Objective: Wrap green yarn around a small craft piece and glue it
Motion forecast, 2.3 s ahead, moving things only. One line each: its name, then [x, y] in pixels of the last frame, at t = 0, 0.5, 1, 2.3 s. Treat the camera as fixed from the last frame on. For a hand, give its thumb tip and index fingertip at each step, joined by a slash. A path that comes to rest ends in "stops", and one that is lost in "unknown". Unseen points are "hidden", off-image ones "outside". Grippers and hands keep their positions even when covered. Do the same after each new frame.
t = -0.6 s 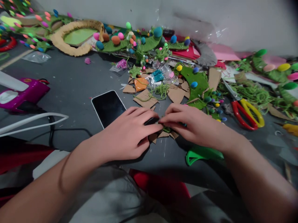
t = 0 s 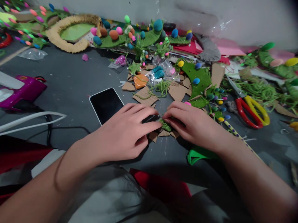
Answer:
left hand: [145, 132]/[159, 128] [126, 105]/[138, 100] [151, 131]/[164, 131] [150, 131]/[158, 133]
right hand: [168, 119]/[164, 121] [170, 124]/[166, 124] [169, 123]/[167, 124] [172, 128]/[166, 128]

